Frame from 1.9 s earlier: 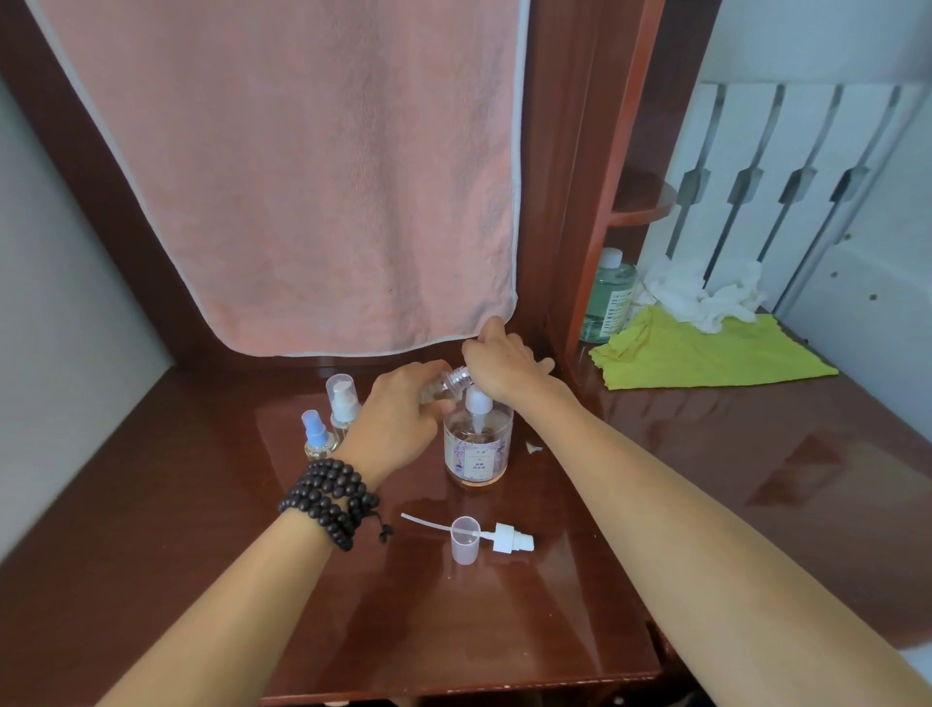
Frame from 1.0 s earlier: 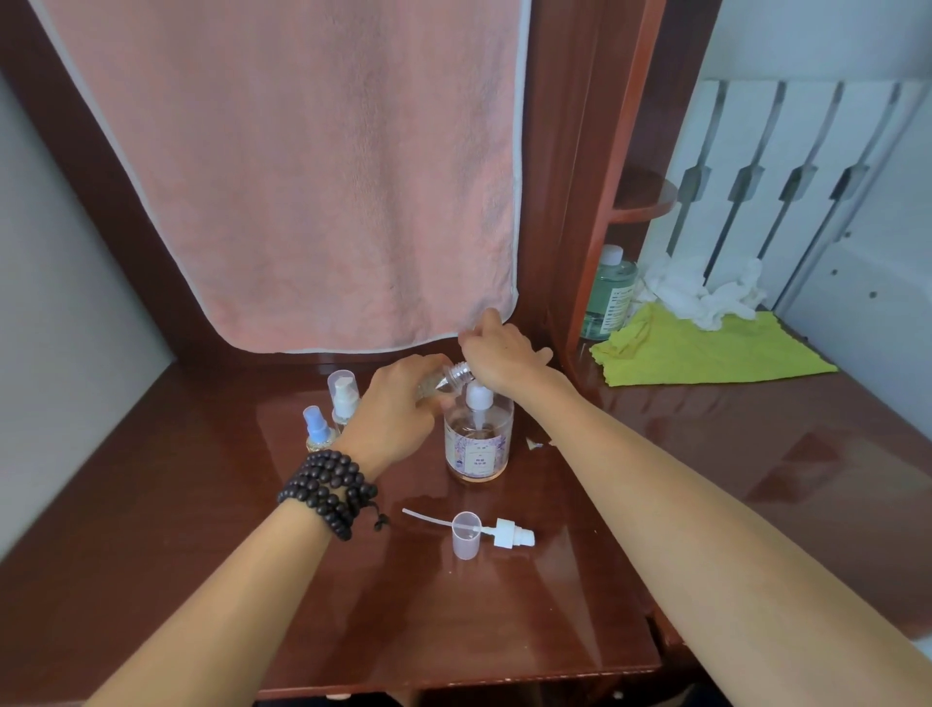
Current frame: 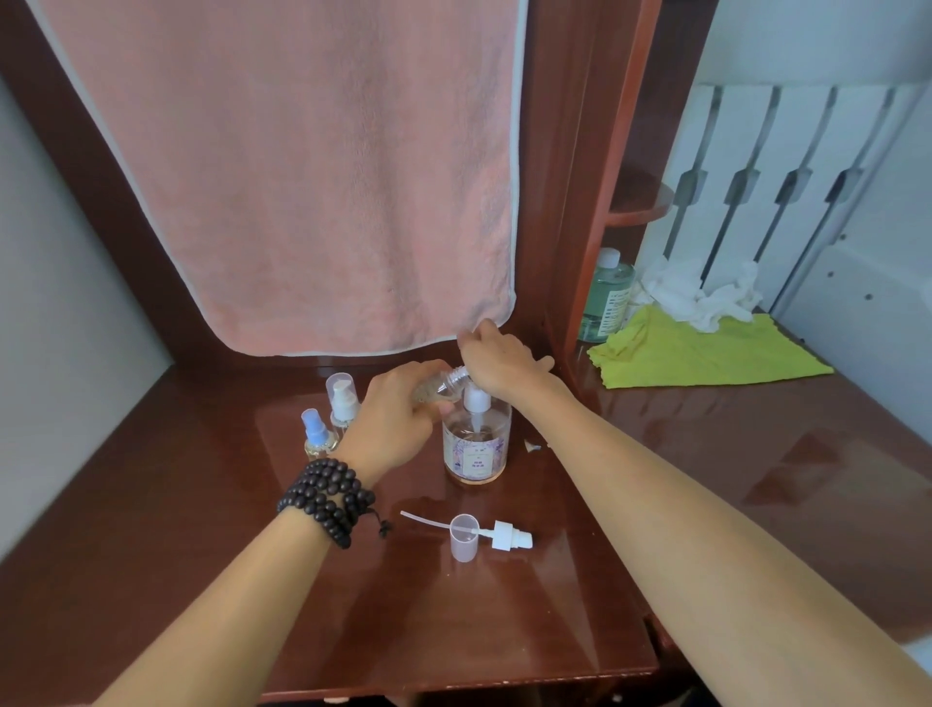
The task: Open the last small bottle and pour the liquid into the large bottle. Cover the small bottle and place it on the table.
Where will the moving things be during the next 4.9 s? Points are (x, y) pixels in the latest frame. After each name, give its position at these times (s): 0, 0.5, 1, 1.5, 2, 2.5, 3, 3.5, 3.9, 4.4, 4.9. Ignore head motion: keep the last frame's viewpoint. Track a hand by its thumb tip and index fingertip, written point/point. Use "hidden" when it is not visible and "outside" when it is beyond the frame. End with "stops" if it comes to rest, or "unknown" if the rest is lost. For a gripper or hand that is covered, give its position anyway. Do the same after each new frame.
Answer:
small clear spray bottle: (435, 388) (434, 388) (435, 388) (435, 390) (436, 390) (438, 396) (436, 397) (429, 390) (408, 403) (407, 457) (412, 459)
white spray nozzle with tube: (502, 536) (502, 536) (502, 536) (502, 536) (502, 536) (502, 536) (502, 536) (502, 536) (502, 536) (504, 541) (513, 459)
left hand: (446, 400)/(453, 368) (447, 400)/(453, 367) (446, 401)/(453, 370) (447, 403)/(455, 376) (448, 403)/(454, 375) (448, 411)/(457, 392) (446, 414)/(452, 400) (442, 403)/(441, 381) (424, 392)/(411, 355) (427, 448)/(408, 410) (433, 454)/(414, 413)
right hand: (475, 328)/(479, 338) (477, 330)/(479, 342) (476, 327)/(477, 341) (475, 329)/(471, 353) (477, 329)/(476, 353) (481, 339)/(482, 361) (485, 344)/(489, 368) (483, 320)/(481, 358) (482, 315)/(470, 316) (504, 537)/(492, 500) (511, 483)/(514, 448)

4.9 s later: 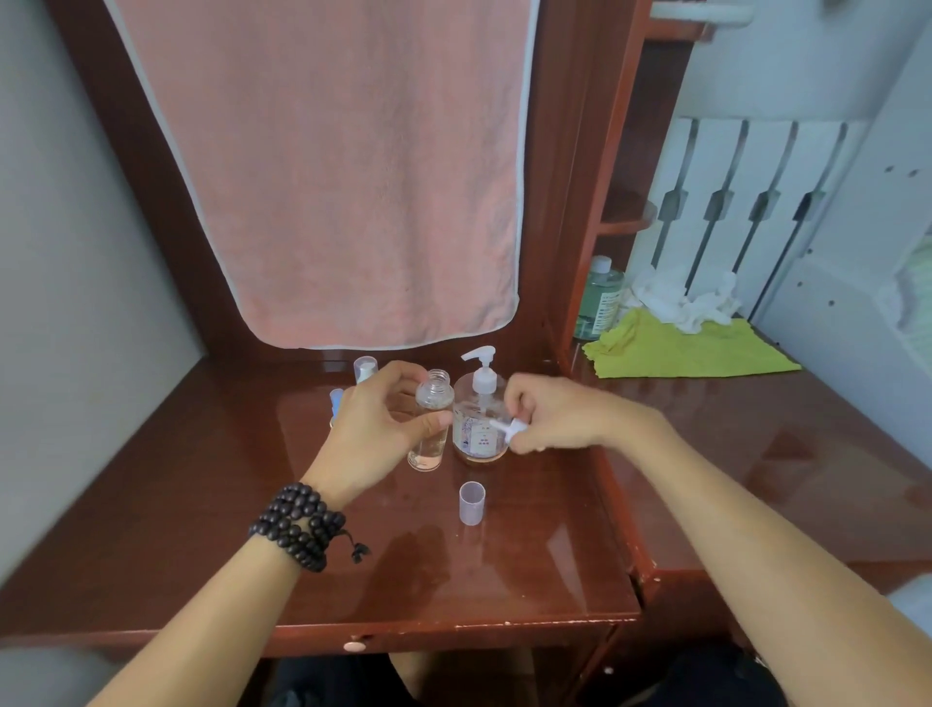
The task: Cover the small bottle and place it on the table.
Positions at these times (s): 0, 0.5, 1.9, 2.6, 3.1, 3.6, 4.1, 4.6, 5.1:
small clear spray bottle: (431, 421) (423, 411) (451, 400) (449, 405) (447, 406) (449, 407) (441, 396) (404, 419) (415, 431)
white spray nozzle with tube: (515, 430) (548, 378) (486, 371) (477, 387) (474, 390) (476, 391) (476, 380) (427, 389) (434, 385)
translucent plastic cap: (472, 503) (472, 503) (472, 503) (472, 503) (472, 503) (472, 503) (472, 503) (468, 503) (443, 339)
left hand: (449, 417)/(433, 383) (446, 408)/(426, 380) (475, 415)/(469, 380) (479, 418)/(473, 385) (477, 419)/(472, 386) (478, 421)/(473, 383) (466, 411)/(463, 375) (430, 427)/(425, 396) (444, 424)/(432, 393)
right hand: (514, 451)/(516, 421) (550, 388)/(544, 376) (493, 386)/(477, 359) (468, 370)/(493, 390) (461, 374)/(485, 388) (463, 375)/(498, 404) (479, 386)/(487, 385) (474, 502)/(460, 495) (449, 339)/(440, 312)

